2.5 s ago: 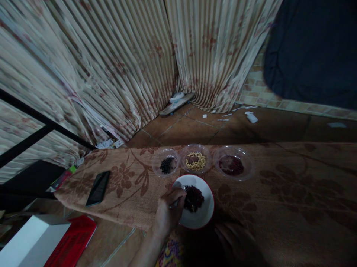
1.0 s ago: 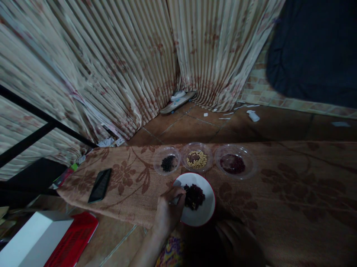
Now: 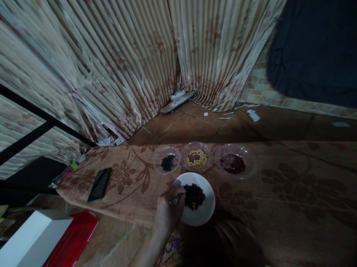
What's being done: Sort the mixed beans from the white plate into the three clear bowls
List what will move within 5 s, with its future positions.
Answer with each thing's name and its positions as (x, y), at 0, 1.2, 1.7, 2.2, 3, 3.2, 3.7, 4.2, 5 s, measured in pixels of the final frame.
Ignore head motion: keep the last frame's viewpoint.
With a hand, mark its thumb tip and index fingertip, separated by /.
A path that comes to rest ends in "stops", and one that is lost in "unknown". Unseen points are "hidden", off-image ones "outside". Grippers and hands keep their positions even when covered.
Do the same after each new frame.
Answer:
metal tweezers: (177, 197) (168, 190) (152, 169) (167, 192) (173, 195) (173, 195) (173, 196) stops
left hand: (183, 195)/(187, 196) (173, 189)/(175, 189) (158, 169)/(158, 168) (173, 192)/(174, 190) (178, 195)/(181, 192) (179, 195)/(183, 191) (179, 194)/(185, 191) stops
right hand: (224, 235)/(213, 228) (216, 234)/(215, 222) unknown

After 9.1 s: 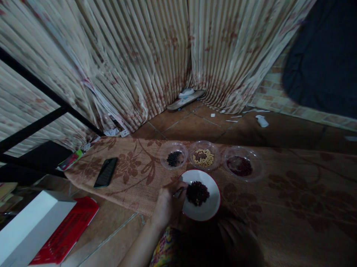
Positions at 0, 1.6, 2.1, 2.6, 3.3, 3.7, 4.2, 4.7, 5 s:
metal tweezers: (178, 191) (178, 192) (159, 163) (176, 181) (185, 183) (186, 183) (186, 184) (185, 185) (182, 182)
left hand: (184, 191)/(190, 189) (185, 192)/(190, 190) (165, 163)/(167, 163) (182, 181)/(183, 180) (192, 183)/(192, 186) (191, 184)/(192, 186) stops

